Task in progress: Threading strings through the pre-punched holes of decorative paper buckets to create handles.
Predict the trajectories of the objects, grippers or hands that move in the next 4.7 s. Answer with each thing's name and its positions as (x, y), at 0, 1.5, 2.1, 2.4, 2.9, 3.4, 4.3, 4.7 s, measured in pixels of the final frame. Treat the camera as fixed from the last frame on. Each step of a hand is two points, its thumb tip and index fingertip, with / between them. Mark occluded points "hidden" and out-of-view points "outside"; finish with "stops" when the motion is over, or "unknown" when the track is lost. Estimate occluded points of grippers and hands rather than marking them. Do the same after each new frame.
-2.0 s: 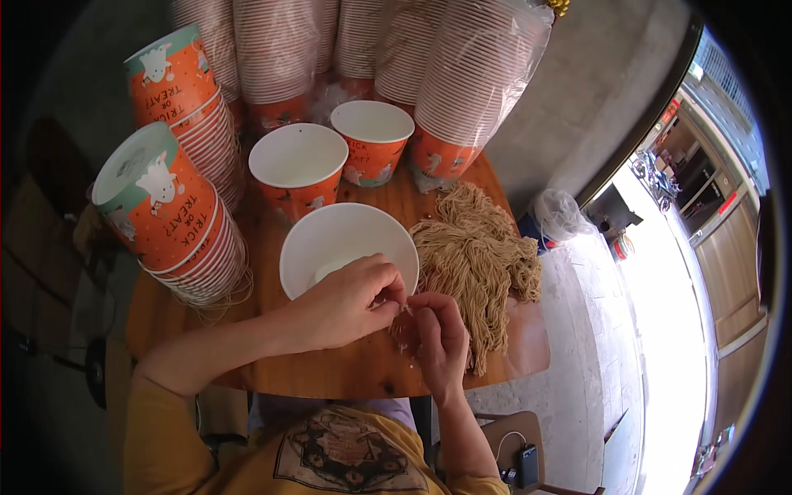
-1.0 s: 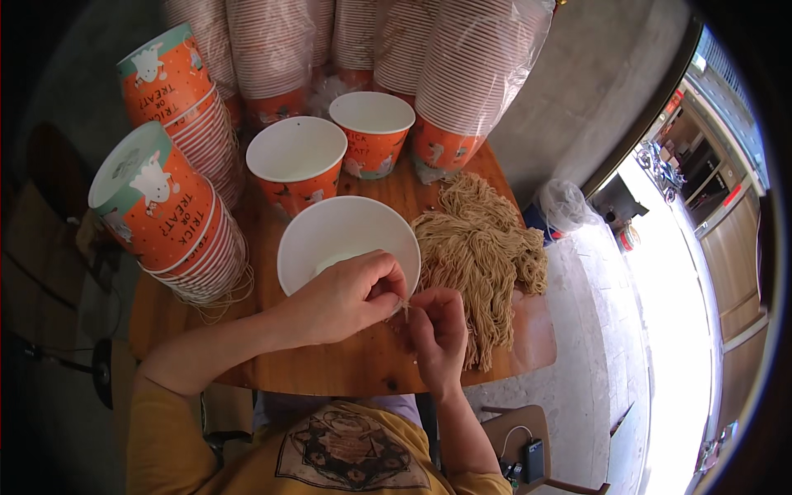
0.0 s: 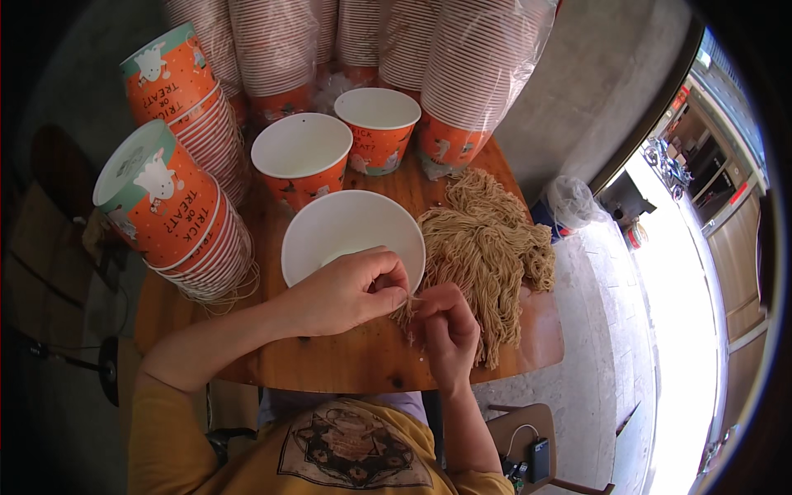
single piece of tan twine: (412, 298) (410, 299) (401, 288) (404, 290) (407, 296) (406, 295) (397, 294) (391, 297)
left hand: (401, 299)/(397, 294) (396, 304)/(396, 291) (401, 295)/(396, 274) (399, 292)/(393, 272) (400, 294)/(391, 274) (398, 295)/(394, 277) (389, 290)/(386, 272) (328, 306)/(341, 298)
right hand: (429, 308)/(425, 307) (425, 305)/(425, 306) (399, 304)/(413, 285) (404, 301)/(415, 290) (419, 303)/(427, 296) (414, 304)/(422, 297) (406, 317)/(413, 309) (416, 285)/(415, 280)

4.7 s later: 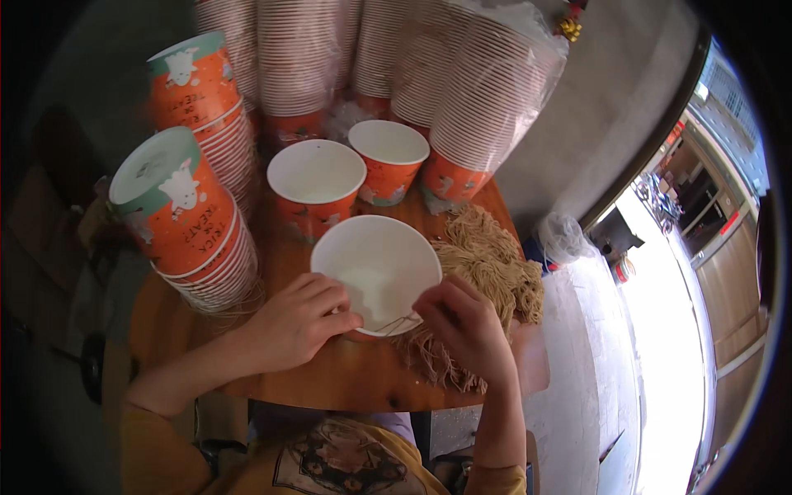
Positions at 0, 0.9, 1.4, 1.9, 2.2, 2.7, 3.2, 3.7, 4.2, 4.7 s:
orange paper bucket with white inside: (375, 275) (357, 263) (362, 260) (367, 273) (367, 274) (336, 290) (343, 282) (343, 282) (343, 282) (344, 273)
single piece of tan twine: (398, 322) (378, 279) (369, 276) (357, 278) (359, 273) (382, 251) (391, 248) (419, 322) (423, 283) (413, 256)
left hand: (337, 327)/(351, 320) (360, 314)/(356, 307) (359, 322)/(356, 310) (315, 307)/(324, 297) (328, 320)/(322, 297) (358, 282)/(357, 251) (410, 320)/(409, 329) (373, 388)/(368, 403) (399, 369)/(380, 369) (353, 306)/(366, 286)
right hand: (422, 312)/(421, 307) (395, 263)/(396, 261) (385, 254)/(389, 255) (379, 264)/(387, 267) (384, 259)/(385, 261) (444, 243)/(429, 239) (441, 237)/(425, 224) (463, 252)/(449, 245) (401, 360)/(398, 346) (428, 327)/(428, 327)

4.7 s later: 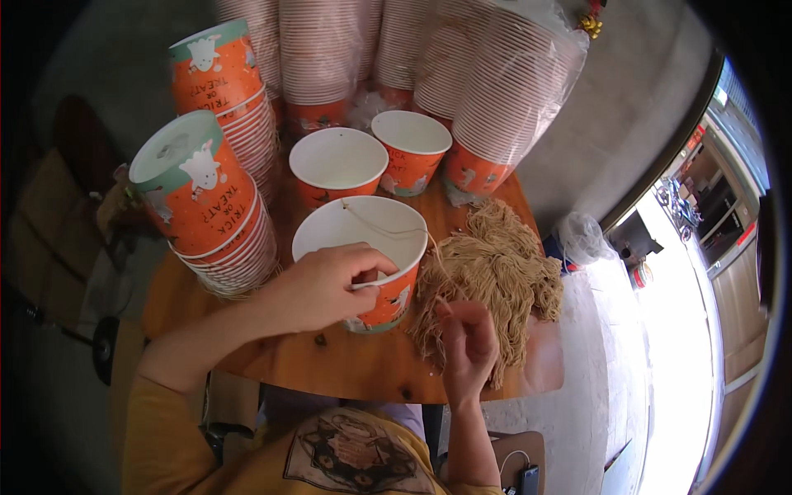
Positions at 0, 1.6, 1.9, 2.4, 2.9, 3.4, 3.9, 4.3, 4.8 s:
orange paper bucket with white inside: (363, 256) (333, 245) (332, 245) (334, 247) (330, 244) (332, 245) (339, 248) stops
single piece of tan twine: (432, 245) (362, 210) (362, 210) (365, 213) (362, 209) (367, 215) stops
left hand: (370, 293)/(384, 273) (356, 280)/(377, 258) (363, 284)/(373, 265) (356, 283)/(356, 274) (349, 286)/(362, 256) (349, 292)/(370, 263) (354, 296)/(376, 267) (353, 298)/(376, 268) (359, 296)/(387, 263)
right hand: (444, 317)/(445, 318) (382, 293)/(382, 300) (379, 287)/(381, 294) (377, 285)/(381, 285) (384, 285)/(388, 285) (381, 294)/(387, 286) (384, 301)/(388, 292) stops

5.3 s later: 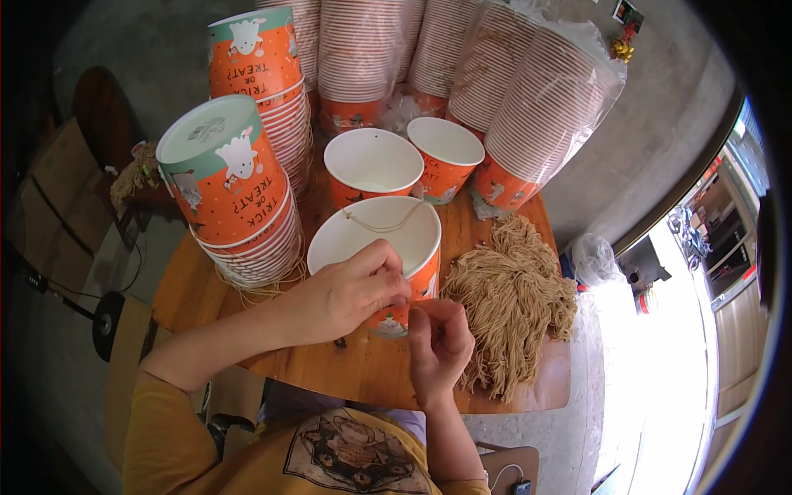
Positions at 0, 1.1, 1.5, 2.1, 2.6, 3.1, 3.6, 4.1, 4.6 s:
orange paper bucket with white inside: (377, 254) (376, 256) (378, 256) (395, 267) (385, 268) (406, 280) (404, 275) (393, 276) (386, 269)
single piece of tan twine: (403, 220) (403, 222) (407, 224) (427, 235) (424, 233) (444, 268) (441, 266) (427, 263) (433, 276)
left hand: (395, 306)/(399, 296) (389, 301)/(408, 273) (391, 306)/(413, 276) (421, 312)/(431, 308) (418, 306)/(417, 303) (428, 300)/(424, 298) (426, 322)/(448, 307) (424, 317)/(408, 314) (438, 289)/(442, 301)
right hand: (409, 311)/(419, 308) (417, 297)/(424, 300) (418, 299)/(424, 301) (432, 314)/(444, 316) (439, 326)/(447, 322) (454, 324)/(462, 307) (442, 326)/(441, 327) (433, 322)/(432, 323) (457, 326)/(456, 311)

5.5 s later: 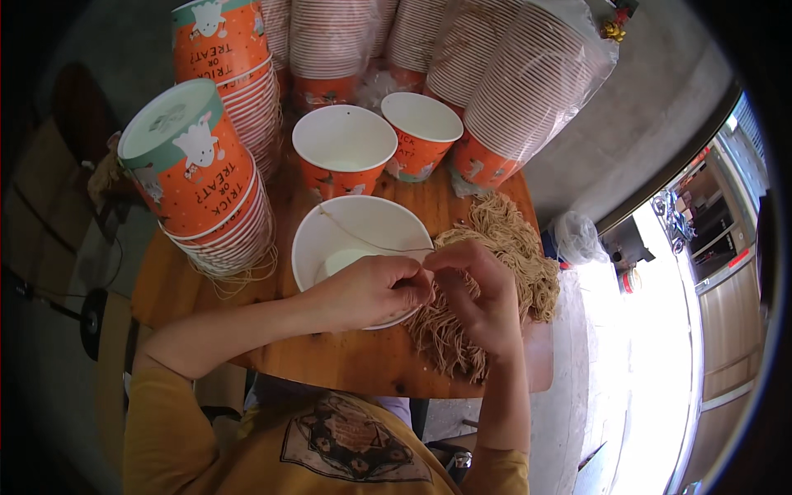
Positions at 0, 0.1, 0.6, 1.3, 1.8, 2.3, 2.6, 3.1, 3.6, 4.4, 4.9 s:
orange paper bucket with white inside: (363, 257) (365, 261) (367, 259) (372, 259) (374, 265) (376, 270) (369, 266) (364, 253) (365, 252) (364, 249) (371, 251)
single piece of tan twine: (403, 251) (402, 255) (433, 294) (426, 293) (414, 277) (427, 320) (428, 303) (415, 289) (409, 296) (407, 296) (424, 288)
left hand: (425, 294)/(423, 292) (427, 305)/(422, 303) (433, 295)/(431, 296) (431, 298)/(432, 288) (426, 305)/(427, 273) (422, 326)/(432, 291) (412, 320)/(426, 286) (403, 300)/(425, 281) (398, 299)/(406, 284) (397, 298)/(402, 285) (409, 297)/(418, 266)
right hand: (444, 273)/(436, 261) (440, 264)/(434, 252) (437, 305)/(444, 304) (434, 310)/(439, 303) (445, 310)/(432, 281) (438, 310)/(443, 301) (442, 310)/(444, 297) (419, 304)/(425, 301) (410, 303)/(420, 302) (409, 306)/(419, 304) (427, 301)/(439, 298)

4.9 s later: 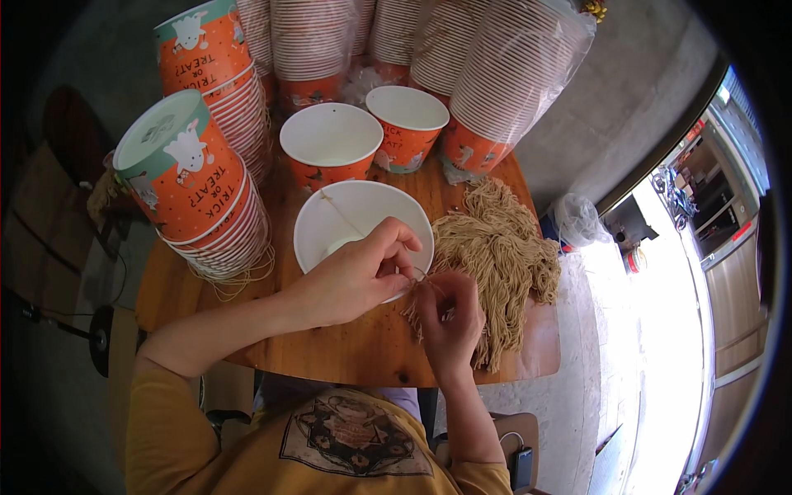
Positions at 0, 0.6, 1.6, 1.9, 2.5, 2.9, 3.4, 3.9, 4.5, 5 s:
left hand: (403, 283)/(409, 251) (411, 285)/(411, 250) (412, 287)/(407, 257) (409, 290)/(409, 261) (400, 288)/(408, 264) (395, 291)/(395, 282) (400, 289)/(397, 282) (399, 289)/(397, 282) stops

